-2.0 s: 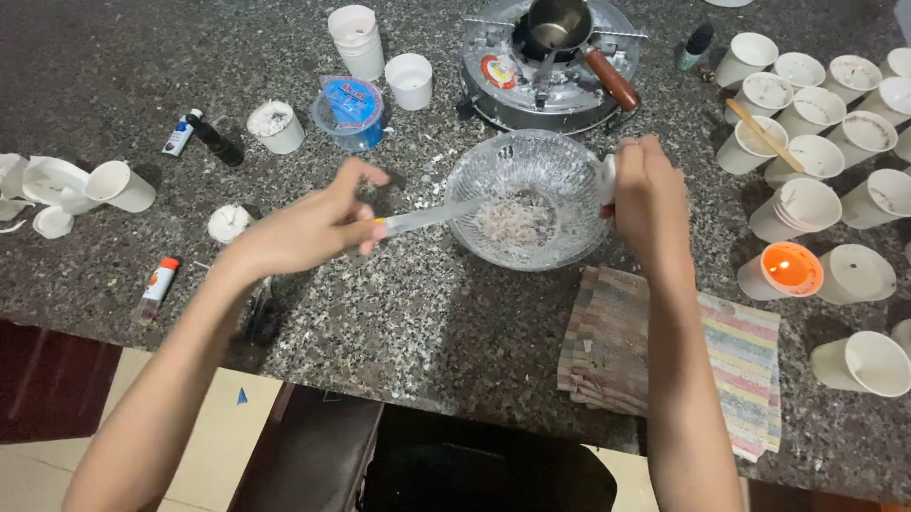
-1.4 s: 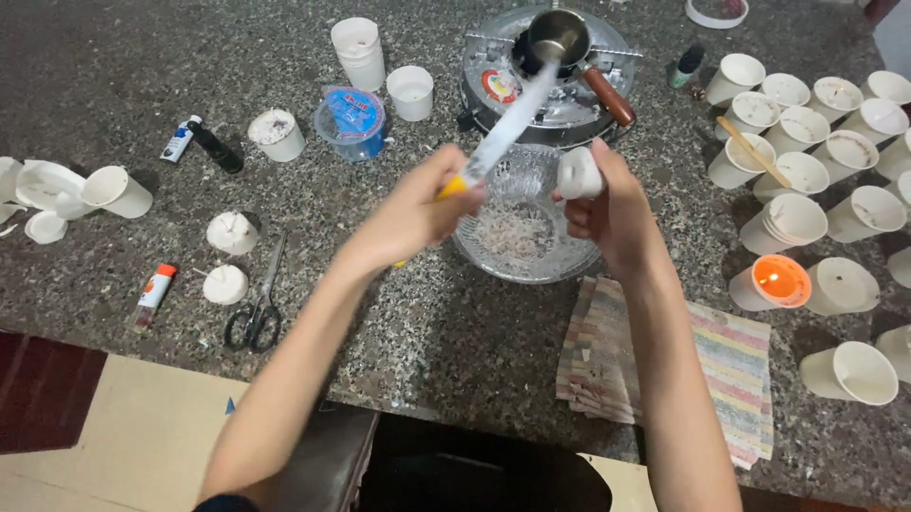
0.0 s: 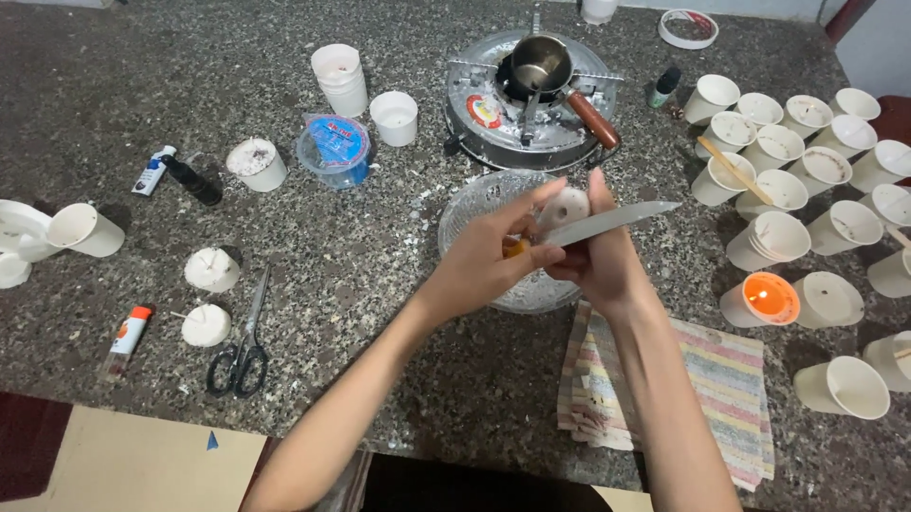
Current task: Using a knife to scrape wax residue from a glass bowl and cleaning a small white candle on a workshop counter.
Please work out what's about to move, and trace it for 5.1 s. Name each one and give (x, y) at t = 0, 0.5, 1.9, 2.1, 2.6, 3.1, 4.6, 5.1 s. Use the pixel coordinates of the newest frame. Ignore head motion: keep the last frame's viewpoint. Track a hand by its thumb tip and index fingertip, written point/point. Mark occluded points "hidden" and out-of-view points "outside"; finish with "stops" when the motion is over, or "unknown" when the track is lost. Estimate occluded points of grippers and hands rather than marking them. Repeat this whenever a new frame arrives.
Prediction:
knife with yellow-orange handle: (564, 236) (545, 211) (557, 212) (556, 213) (575, 240) (570, 235) (562, 214) (573, 228)
small white candle: (564, 212) (551, 226) (550, 216) (549, 217) (575, 215) (569, 212) (566, 221) (572, 212)
left hand: (568, 255)/(567, 177) (552, 226)/(558, 188) (556, 216)/(556, 197) (552, 221)/(550, 206) (571, 252)/(572, 190) (568, 251)/(571, 192) (556, 232)/(564, 194) (569, 241)/(568, 193)
right hand: (600, 175)/(537, 214) (564, 197)/(531, 237) (569, 205)/(551, 205) (558, 212)/(548, 220) (602, 185)/(566, 218) (591, 189)/(561, 225) stops

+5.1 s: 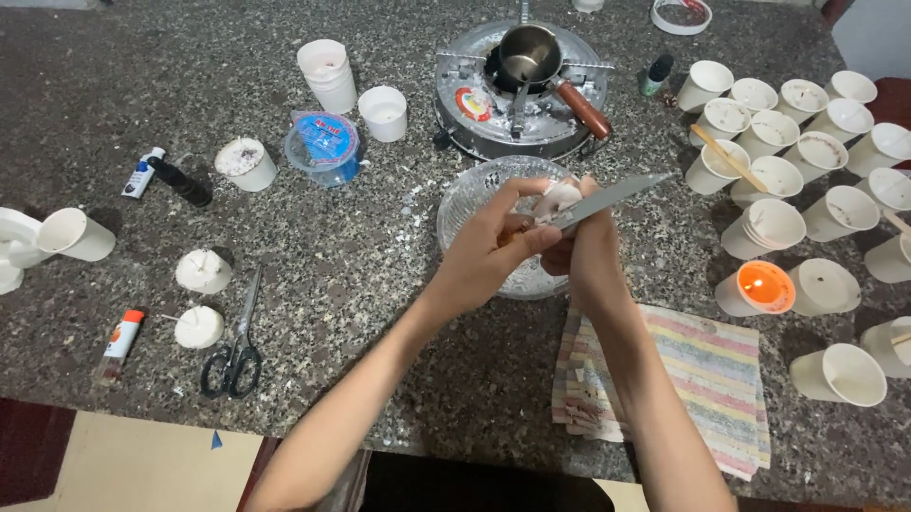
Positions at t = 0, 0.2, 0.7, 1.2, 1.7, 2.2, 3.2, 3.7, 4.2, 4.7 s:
knife with yellow-orange handle: (564, 219) (555, 204) (566, 218) (551, 185) (563, 208) (556, 189) (559, 191) (568, 210) (569, 210) (548, 199)
left hand: (559, 233)/(558, 184) (554, 220)/(555, 192) (565, 229)/(565, 183) (552, 199)/(557, 193) (564, 222)/(569, 176) (556, 204)/(562, 193) (557, 207)/(562, 195) (560, 224)/(570, 183) (562, 222)/(575, 181) (552, 207)/(570, 180)
right hand: (578, 173)/(552, 220) (565, 186)/(549, 229) (595, 174)/(558, 203) (566, 191)/(543, 213) (608, 175)/(558, 199) (571, 190)/(536, 235) (585, 187)/(540, 231) (599, 181)/(572, 203) (599, 176)/(567, 208) (591, 172)/(547, 214)

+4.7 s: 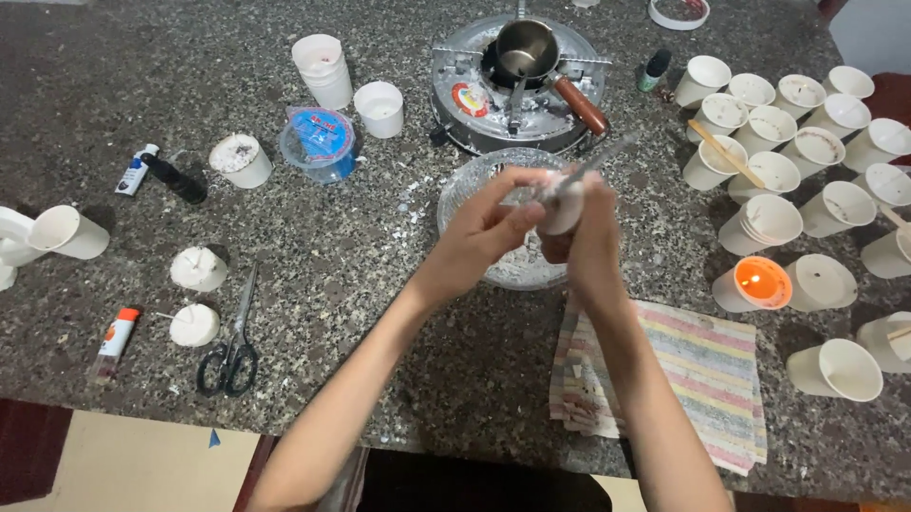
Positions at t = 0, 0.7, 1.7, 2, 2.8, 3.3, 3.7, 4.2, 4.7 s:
knife with yellow-orange handle: (545, 196) (555, 205) (525, 211) (525, 202) (545, 196) (566, 227) (564, 226) (563, 213) (567, 224)
small white candle: (559, 206) (561, 215) (571, 186) (577, 187) (581, 191) (617, 191) (623, 194) (598, 201) (602, 201)
left hand: (549, 205)/(567, 177) (548, 219)/(550, 195) (534, 225)/(537, 215) (528, 211)/(531, 163) (530, 207)/(548, 171) (553, 240)/(545, 168) (550, 241)/(552, 192) (545, 229)/(545, 186) (551, 234)/(547, 193)
right hand: (588, 170)/(544, 212) (570, 180)/(551, 220) (585, 161)/(549, 188) (593, 163)/(565, 184) (605, 167)/(565, 189) (654, 160)/(603, 189) (647, 163)/(613, 187) (610, 170)/(581, 192) (607, 172)/(577, 192)

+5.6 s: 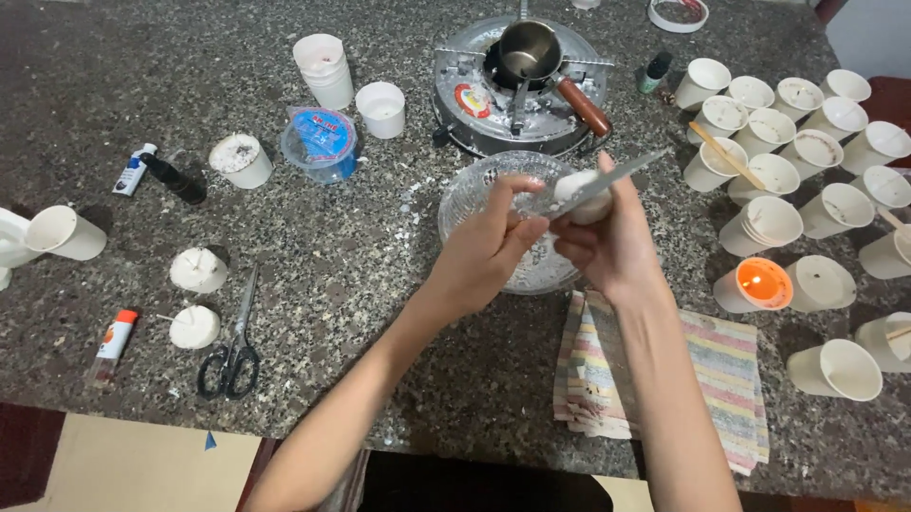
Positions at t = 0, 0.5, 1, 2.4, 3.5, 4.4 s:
knife with yellow-orange handle: (561, 208) (564, 220) (565, 218) (564, 218) (566, 215) (572, 225)
small white candle: (582, 196) (620, 191) (609, 198) (589, 205) (597, 205) (614, 193)
left hand: (541, 218)/(539, 193) (547, 233)/(540, 195) (545, 232)/(542, 196) (549, 231)/(540, 194) (546, 228)/(541, 198) (555, 237)/(545, 205)
right hand: (600, 145)/(566, 195) (634, 161)/(602, 191) (620, 166)/(591, 193) (594, 167)/(577, 202) (601, 167)/(580, 196) (636, 160)/(598, 196)

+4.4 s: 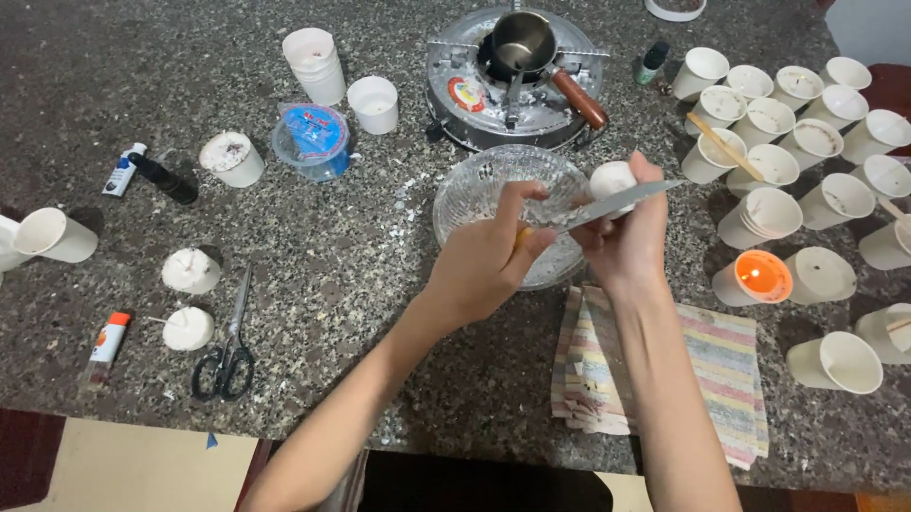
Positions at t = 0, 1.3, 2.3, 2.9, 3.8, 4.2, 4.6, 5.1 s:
knife with yellow-orange handle: (569, 220) (554, 203) (561, 208) (566, 215) (566, 207) (573, 221) (546, 191) (578, 231)
small white candle: (612, 188) (582, 208) (570, 211) (600, 191) (600, 196) (623, 193) (586, 204) (609, 194)
left hand: (552, 234)/(542, 200) (535, 215)/(530, 191) (545, 223)/(533, 188) (549, 227)/(539, 195) (549, 220)/(539, 191) (556, 233)/(546, 198) (525, 206)/(516, 178) (562, 244)/(554, 204)
right hand: (634, 153)/(595, 190) (586, 173)/(563, 194) (573, 170)/(561, 198) (620, 153)/(596, 184) (606, 168)/(585, 183) (630, 160)/(599, 181) (595, 168)/(577, 199) (625, 160)/(598, 181)

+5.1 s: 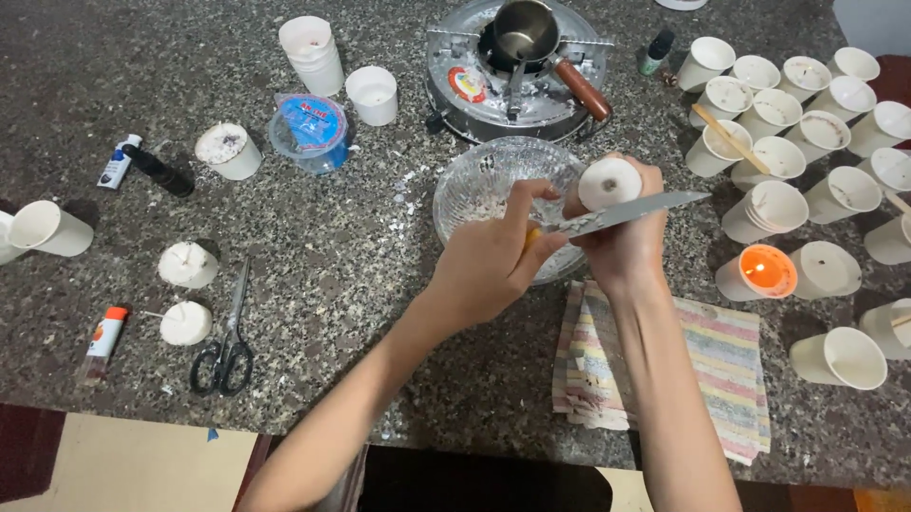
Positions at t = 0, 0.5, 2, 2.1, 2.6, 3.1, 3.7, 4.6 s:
knife with yellow-orange handle: (578, 226) (581, 220) (553, 187) (542, 183) (574, 222) (575, 218) (575, 205) (550, 188)
small white candle: (609, 188) (594, 193) (596, 198) (581, 204) (619, 189) (593, 202) (577, 211) (581, 190)
left hand: (561, 239)/(553, 199) (560, 232)/(549, 192) (539, 205)/(527, 176) (526, 198)/(513, 170) (555, 235)/(546, 202) (557, 229)/(546, 191) (555, 218)/(549, 186) (533, 194)/(522, 183)
right hand: (626, 153)/(598, 175) (611, 156)/(583, 182) (602, 169)/(593, 205) (588, 164)/(580, 213) (629, 161)/(607, 179) (598, 173)/(581, 191) (572, 173)/(564, 199) (599, 161)/(573, 188)

